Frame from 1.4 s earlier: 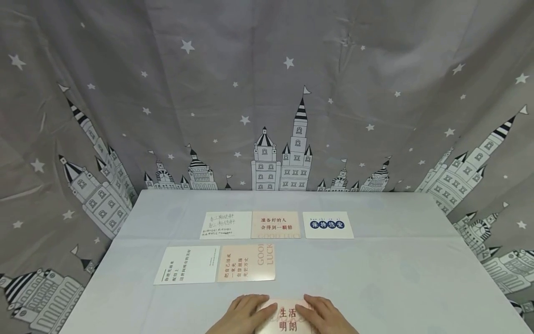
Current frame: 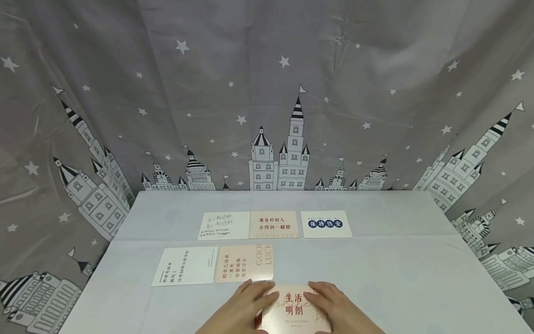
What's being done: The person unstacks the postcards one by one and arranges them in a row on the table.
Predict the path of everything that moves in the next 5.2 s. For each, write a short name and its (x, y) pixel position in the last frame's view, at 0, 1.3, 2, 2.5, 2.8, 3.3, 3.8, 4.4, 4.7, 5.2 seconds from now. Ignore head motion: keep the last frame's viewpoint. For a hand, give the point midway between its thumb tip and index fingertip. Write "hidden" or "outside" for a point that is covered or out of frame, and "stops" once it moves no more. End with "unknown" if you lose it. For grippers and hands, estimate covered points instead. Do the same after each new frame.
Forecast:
peach postcard with large red characters 生活明朗: (294, 308) (300, 289) (301, 272) (302, 264) (302, 262) stops
left hand: (269, 312) (271, 292) (273, 275) (274, 268) (275, 265) (276, 263) (275, 263) (274, 264) (271, 262) (261, 265)
right hand: (294, 312) (304, 291) (305, 274) (306, 266) (306, 263) stops

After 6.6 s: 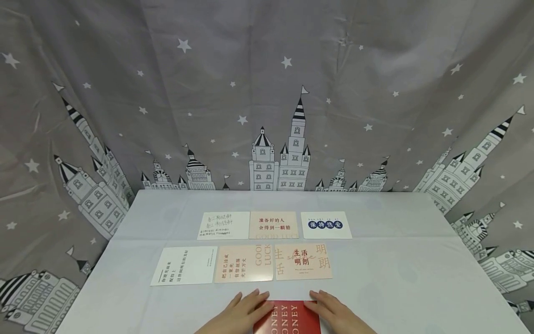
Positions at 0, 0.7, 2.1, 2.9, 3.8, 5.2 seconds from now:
red MONEY postcard: (287, 322) (287, 322) (291, 317) (306, 308) (327, 288) (350, 271)
left hand: (265, 322) (267, 325) (273, 322) (285, 309) (298, 287) (321, 271)
right hand: (294, 323) (287, 329) (291, 322) (306, 310) (330, 290) (352, 273)

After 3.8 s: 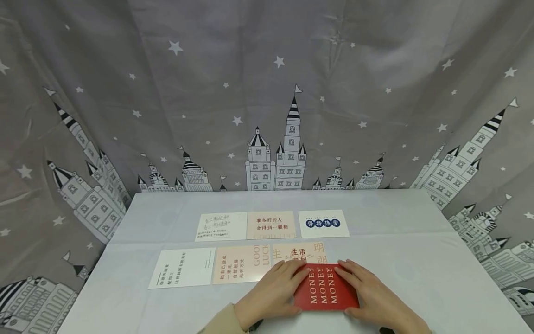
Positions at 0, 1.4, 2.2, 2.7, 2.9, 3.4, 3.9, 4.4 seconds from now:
red MONEY postcard: (325, 287) (348, 270) (358, 262) stops
left hand: (297, 286) (319, 269) (330, 263) (332, 261) (332, 261) (332, 262) (332, 262) (322, 258)
right hand: (328, 288) (350, 271) (359, 263) (360, 261) (360, 260) (361, 261) (361, 261) (356, 258)

